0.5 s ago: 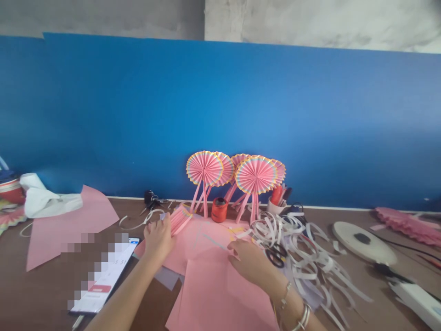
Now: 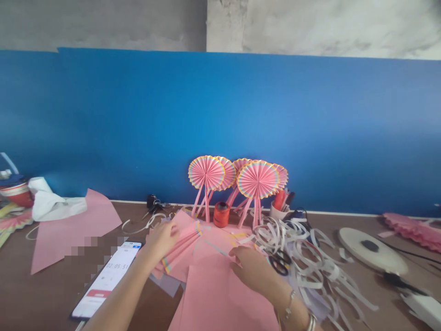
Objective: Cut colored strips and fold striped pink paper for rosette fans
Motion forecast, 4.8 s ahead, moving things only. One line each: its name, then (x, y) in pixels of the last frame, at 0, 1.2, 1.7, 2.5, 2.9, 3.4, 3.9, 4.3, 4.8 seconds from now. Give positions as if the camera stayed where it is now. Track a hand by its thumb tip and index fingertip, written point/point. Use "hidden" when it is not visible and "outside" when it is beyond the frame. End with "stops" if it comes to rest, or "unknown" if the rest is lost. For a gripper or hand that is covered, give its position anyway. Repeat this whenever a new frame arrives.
pleated pink paper with striped edges: (181, 246) (185, 260) (185, 260) (185, 260) (185, 260) (188, 254) (173, 243) stops
yellow paper square: hidden hidden hidden (170, 215) (192, 204) (235, 228) (227, 232) (220, 232) (210, 229)
left hand: (177, 229)/(177, 228) (178, 217)/(176, 214) (179, 221)/(176, 219) (173, 207)/(175, 203) (191, 208)/(195, 202) (206, 259)/(207, 228) (225, 239)/(226, 234) (216, 234)/(217, 235) (205, 230)/(209, 228)
right hand: (236, 263)/(230, 257) (236, 263)/(229, 257) (236, 264)/(229, 257) (237, 263)/(231, 255) (241, 243)/(235, 239) (250, 232)/(253, 240) (248, 235)/(245, 243) (281, 257)/(274, 249) (284, 266)/(268, 251)

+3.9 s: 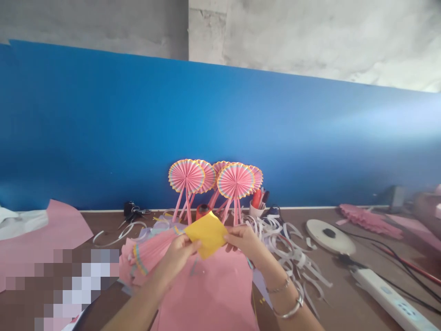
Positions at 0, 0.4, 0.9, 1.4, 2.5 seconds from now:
yellow paper square: (207, 234) (200, 234) (190, 232) (195, 243) (199, 236)
black-handled scissors: (254, 258) (254, 258) (250, 257) (257, 252) (224, 238)
left hand: (204, 240)/(206, 235) (195, 237)/(197, 238) (184, 233)/(189, 231) (187, 239)/(193, 235) (192, 241)/(194, 234)
right hand: (227, 234)/(224, 242) (258, 252)/(252, 245) (259, 260)/(246, 248) (260, 257)/(260, 263) (217, 242)/(218, 232)

